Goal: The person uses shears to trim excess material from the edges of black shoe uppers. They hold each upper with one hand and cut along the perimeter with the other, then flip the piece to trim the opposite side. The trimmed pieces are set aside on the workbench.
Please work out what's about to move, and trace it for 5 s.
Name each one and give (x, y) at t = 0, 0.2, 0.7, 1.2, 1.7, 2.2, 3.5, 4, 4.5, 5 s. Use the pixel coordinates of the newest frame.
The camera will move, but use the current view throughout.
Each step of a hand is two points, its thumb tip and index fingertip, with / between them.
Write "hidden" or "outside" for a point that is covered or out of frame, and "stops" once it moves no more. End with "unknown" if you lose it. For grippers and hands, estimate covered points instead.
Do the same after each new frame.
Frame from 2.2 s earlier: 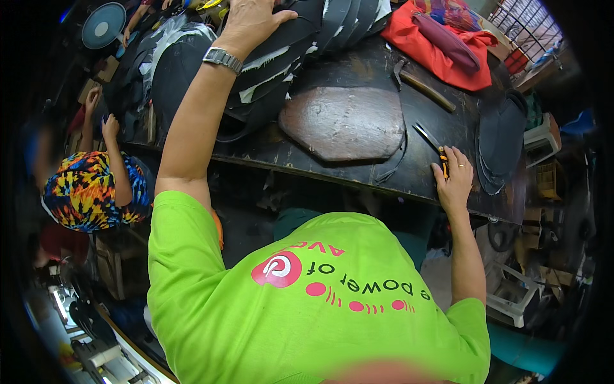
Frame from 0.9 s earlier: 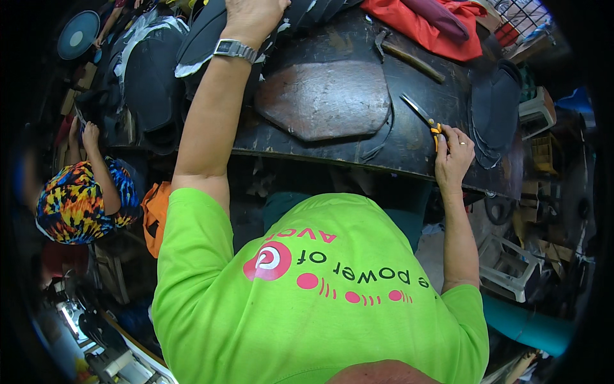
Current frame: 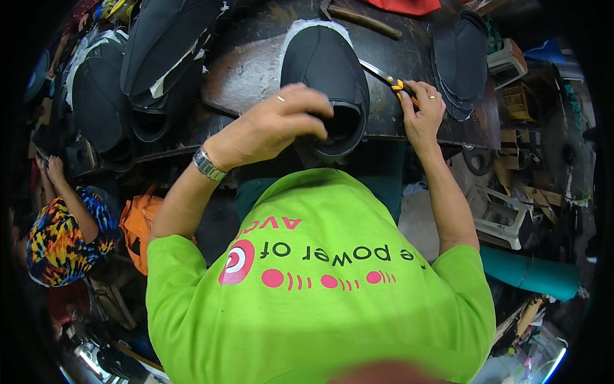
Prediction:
black shoe upper with white lining: (324, 82) (324, 86) (307, 93) (315, 89) (319, 91) (297, 106) (268, 76) (269, 74) (271, 75) (269, 66)
orange and black shears: (394, 84) (394, 84) (394, 84) (394, 84) (394, 84) (398, 86) (366, 110) (372, 110) (375, 109) (357, 124)
left hand: (300, 131)/(320, 129) (278, 92)/(270, 66) (292, 82)/(301, 69) (283, 68)/(292, 53) (301, 85)/(309, 64) (278, 77)/(281, 69) (222, 65)/(226, 55) (223, 64)/(227, 55) (225, 64)/(224, 52) (220, 63)/(221, 52)
right hand: (404, 94)/(409, 82) (376, 113)/(383, 84) (372, 110)/(362, 76) (358, 111)/(331, 93) (356, 72)/(351, 33) (412, 105)/(417, 90) (358, 146)/(381, 126) (381, 138)/(392, 126) (373, 136)/(391, 123) (343, 159)/(363, 143)

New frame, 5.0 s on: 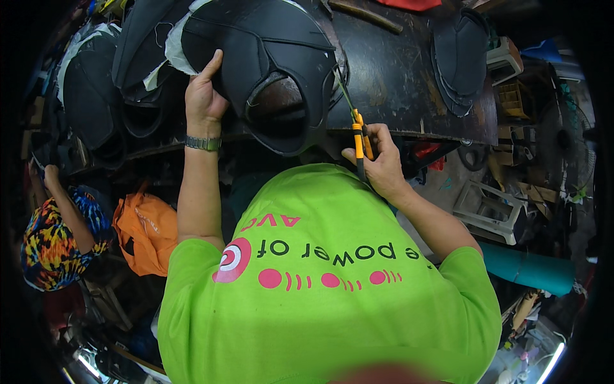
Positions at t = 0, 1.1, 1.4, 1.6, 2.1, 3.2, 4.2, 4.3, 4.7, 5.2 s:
black shoe upper with white lining: (267, 58) (276, 79) (273, 78) (275, 80) (273, 78) (273, 80) (281, 97) (282, 98) (281, 100) (286, 109)
orange and black shears: (356, 118) (347, 122) (344, 122) (346, 125) (347, 123) (349, 128) (349, 128) (350, 130) (349, 132) (353, 119)
left hand: (216, 55)/(217, 43) (227, 59)/(223, 40) (227, 59)/(221, 42) (227, 59)/(217, 39) (225, 57)/(215, 37) (229, 58)/(225, 39) (246, 67)/(250, 56) (248, 67)/(251, 56) (247, 67)/(251, 54) (262, 70)/(267, 56)
right hand: (343, 153)/(362, 137) (349, 154)/(339, 137) (343, 158)/(336, 141) (341, 161)/(337, 145) (341, 157)/(341, 142) (345, 156)/(349, 155) (355, 154)/(347, 153) (357, 154)/(347, 154) (356, 159)/(347, 159) (358, 147)/(338, 142)

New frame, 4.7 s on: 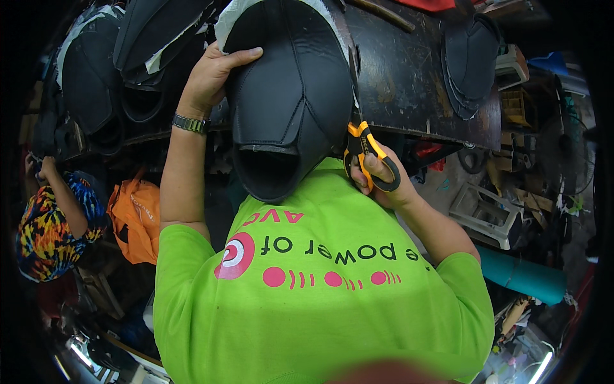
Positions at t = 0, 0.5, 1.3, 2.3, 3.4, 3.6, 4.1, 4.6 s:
black shoe upper with white lining: (288, 90) (293, 99) (288, 109) (289, 121) (273, 129) (267, 132) (272, 141) (272, 144)
orange and black shears: (358, 128) (363, 115) (359, 129) (369, 126) (371, 137) (373, 137) (372, 143) (379, 151)
left hand: (256, 54)/(260, 41) (271, 58)/(277, 44) (272, 60)/(280, 48) (285, 72)/(292, 59) (281, 82)/(293, 69) (279, 88)/(292, 75) (288, 99)/(299, 87) (290, 104)/(302, 92)
right hand: (364, 155)/(352, 155) (366, 144)/(344, 137) (361, 157)/(352, 157) (375, 155)/(350, 149) (377, 168)/(364, 158) (382, 169)/(366, 159) (387, 174)/(360, 161) (394, 179)/(368, 163)

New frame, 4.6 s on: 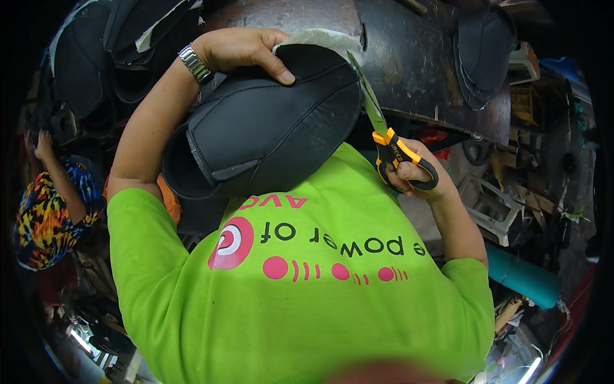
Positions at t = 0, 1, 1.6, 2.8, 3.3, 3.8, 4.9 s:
black shoe upper with white lining: (269, 123) (278, 137) (275, 63) (262, 51) (260, 51) (257, 53) (258, 56)
orange and black shears: (383, 135) (406, 134) (365, 107) (357, 109) (359, 116) (354, 108) (340, 101)
left hand: (289, 81)/(303, 69) (319, 110)/(326, 105) (317, 49)/(344, 32) (291, 99)/(327, 75) (296, 98)/(332, 72) (292, 99)/(320, 70) (282, 112)/(320, 86)
right hand: (398, 167)/(371, 147) (422, 171)/(416, 156) (370, 124)/(368, 142) (373, 121)/(357, 139) (374, 127)/(360, 144) (372, 112)/(359, 140) (354, 110)/(338, 130)

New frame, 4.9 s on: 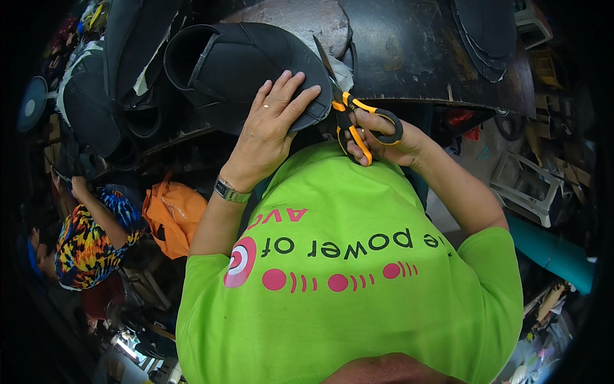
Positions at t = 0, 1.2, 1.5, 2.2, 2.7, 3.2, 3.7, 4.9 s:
black shoe upper with white lining: (249, 73) (246, 80) (246, 80) (237, 87) (179, 83) (185, 54) (202, 45) (213, 53)
orange and black shears: (342, 100) (336, 94) (336, 95) (339, 102) (382, 75) (379, 75) (383, 83) (374, 86)
left hand: (288, 121)/(318, 89) (282, 128)/(311, 103) (297, 140)/(309, 106) (225, 96)/(209, 92) (206, 120)/(184, 101) (223, 101)/(206, 79) (229, 90)/(212, 63) (235, 81)/(217, 64)
right hand: (356, 108)/(348, 130) (352, 96)/(346, 125) (342, 110)/(345, 125) (345, 158)/(354, 119) (369, 141)/(383, 68) (376, 118)/(396, 63) (379, 140)/(392, 83) (372, 135)/(394, 96)

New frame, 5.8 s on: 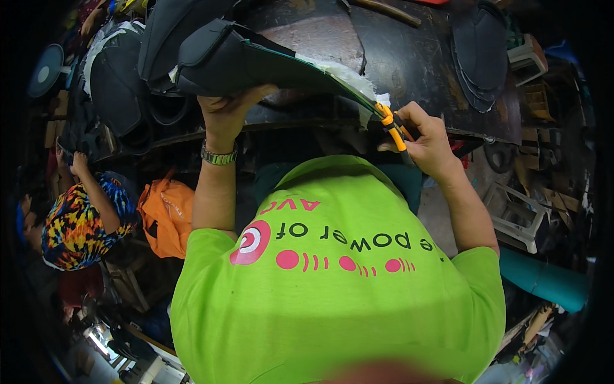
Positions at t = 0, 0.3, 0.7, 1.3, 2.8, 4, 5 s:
black shoe upper with white lining: (257, 63) (261, 63) (266, 67) (261, 88) (278, 65) (309, 58) (316, 58)
orange and black shears: (381, 112) (382, 105) (379, 106) (393, 85) (421, 50) (420, 50) (370, 123)
left hand: (271, 89)/(258, 72) (277, 92)/(265, 72) (280, 98)/(269, 78) (279, 122)/(284, 115) (254, 125)/(255, 98) (304, 84)/(310, 52) (324, 84)/(323, 72)
right hand: (378, 149)/(396, 122) (379, 148)/(395, 112) (379, 144)/(400, 121) (387, 123)/(400, 109) (404, 70)/(416, 74) (404, 72)/(416, 73) (398, 132)/(376, 148)

